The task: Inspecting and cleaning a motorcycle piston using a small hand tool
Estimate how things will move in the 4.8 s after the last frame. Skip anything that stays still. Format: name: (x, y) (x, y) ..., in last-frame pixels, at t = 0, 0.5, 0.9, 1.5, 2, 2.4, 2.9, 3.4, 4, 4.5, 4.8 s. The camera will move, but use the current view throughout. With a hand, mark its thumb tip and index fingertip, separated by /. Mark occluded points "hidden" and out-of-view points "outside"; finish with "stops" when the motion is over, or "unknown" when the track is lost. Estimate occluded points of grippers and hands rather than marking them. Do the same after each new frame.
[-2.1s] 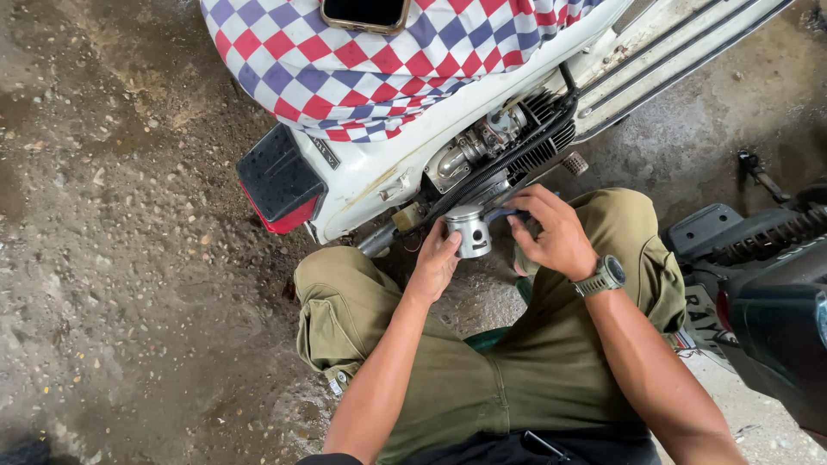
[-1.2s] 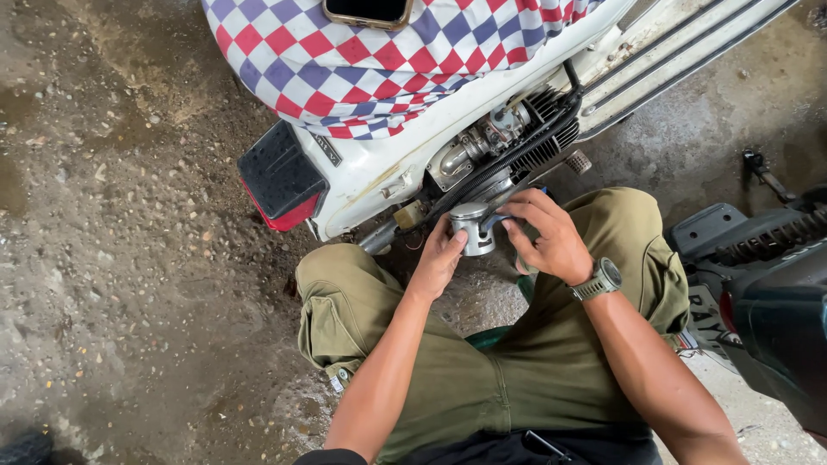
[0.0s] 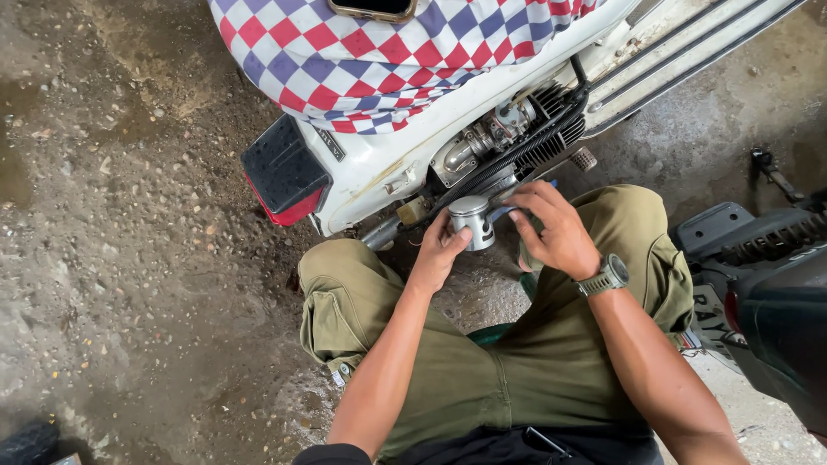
silver metal piston: (472, 223) (473, 225) (474, 223) (472, 226) (468, 224) (480, 229) (486, 237) (491, 234) (480, 228) stops
left hand: (470, 229)/(467, 201) (478, 234)/(469, 199) (475, 231)/(464, 197) (478, 233)/(467, 200) (471, 228)/(463, 201) (481, 232)/(475, 206) (486, 235)/(478, 210) (492, 239)/(485, 212) (485, 232)/(481, 205) (462, 222)/(478, 208) (461, 224)/(472, 203)

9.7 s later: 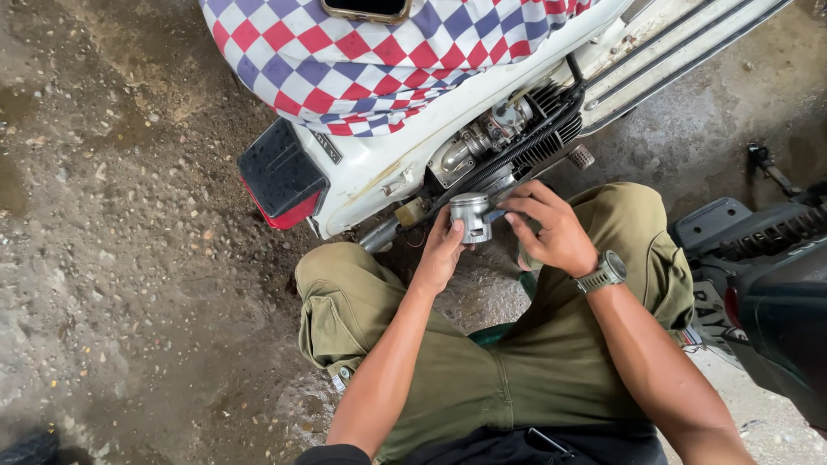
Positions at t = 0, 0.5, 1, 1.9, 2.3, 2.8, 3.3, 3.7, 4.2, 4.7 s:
thin blue-gray hand tool: (501, 213) (499, 217) (497, 222) (493, 229) (492, 230) (493, 222) (491, 226) (494, 219) (487, 233) (495, 219)
left hand: (460, 220)/(467, 202) (455, 219)/(465, 202) (445, 213)/(462, 189) (443, 212)/(462, 190) (449, 215)/(460, 188) (453, 218)/(456, 187) (456, 220)/(461, 191) (458, 222)/(458, 191) (446, 219)/(457, 190) (448, 221)/(453, 189)
right hand: (507, 215)/(499, 205) (504, 219)/(497, 210) (501, 226)/(495, 216) (496, 234)/(490, 223) (496, 236)/(493, 226) (498, 226)/(495, 219) (493, 231)/(490, 223) (502, 220)/(494, 214) (491, 236)/(489, 229) (499, 221)/(493, 215)

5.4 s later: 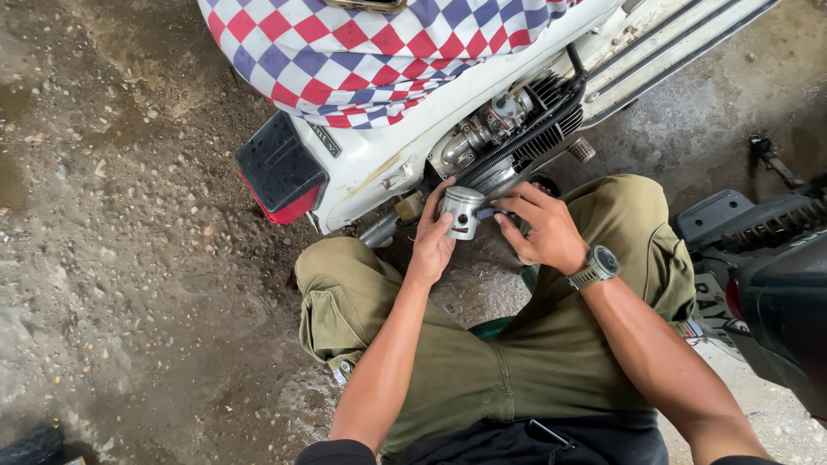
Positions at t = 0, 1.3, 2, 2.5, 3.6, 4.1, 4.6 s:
thin blue-gray hand tool: (496, 211) (491, 219) (490, 220) (485, 233) (487, 230) (487, 228) (491, 223)
right hand: (500, 212)/(492, 207) (493, 229)/(492, 219) (492, 228)/(492, 220) (486, 237)/(484, 231) (487, 235)/(489, 230) (489, 232)/(491, 228) (494, 227)/(497, 222)

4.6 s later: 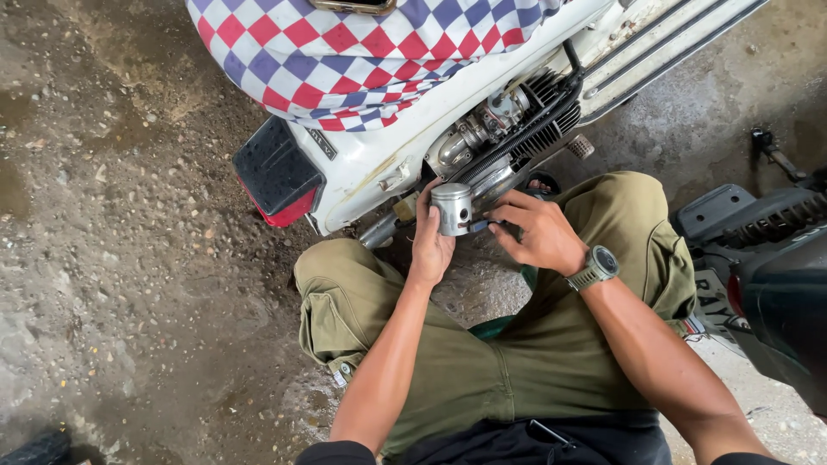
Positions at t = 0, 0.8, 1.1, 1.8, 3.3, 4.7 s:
silver metal piston: (451, 209) (450, 237) stops
thin blue-gray hand tool: (488, 223) (494, 246) (491, 244) (496, 243) (503, 232) (501, 238)
left hand: (433, 209)/(438, 181) (436, 243)/(438, 214) (433, 233)/(440, 207) (426, 234)/(430, 210) (425, 233)/(431, 206) (428, 233)/(435, 206)
right hand: (492, 227)/(494, 223) (483, 254)/(480, 249) (479, 253)/(477, 248) (486, 251)/(477, 253) (491, 243)/(484, 247) (495, 250)/(477, 255)

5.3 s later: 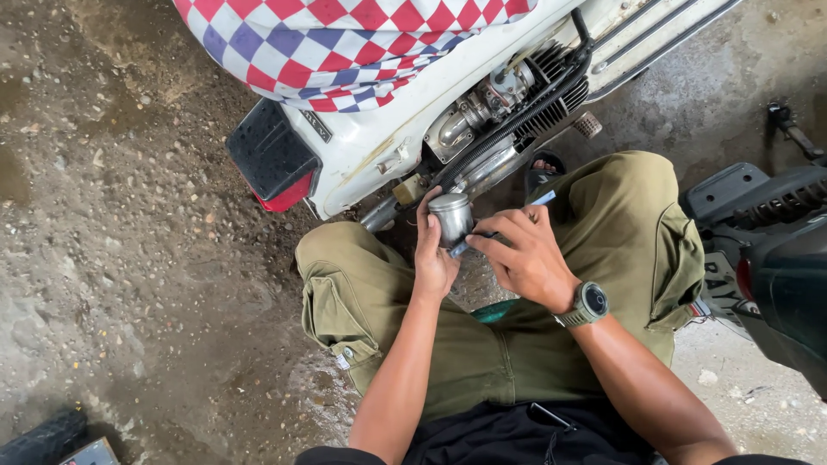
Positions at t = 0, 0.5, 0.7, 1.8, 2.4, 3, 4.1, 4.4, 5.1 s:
thin blue-gray hand tool: (501, 225) (514, 212) (497, 229) (506, 223) (518, 211) (501, 227) (515, 220) (519, 211) (512, 217)
right hand: (488, 240)/(475, 245) (499, 230)/(485, 229) (486, 245)/(470, 247) (487, 240)/(476, 241) (498, 230)/(489, 229) (485, 242)/(471, 244) (492, 238)/(484, 238) (500, 226)/(492, 223) (493, 235)/(482, 234)

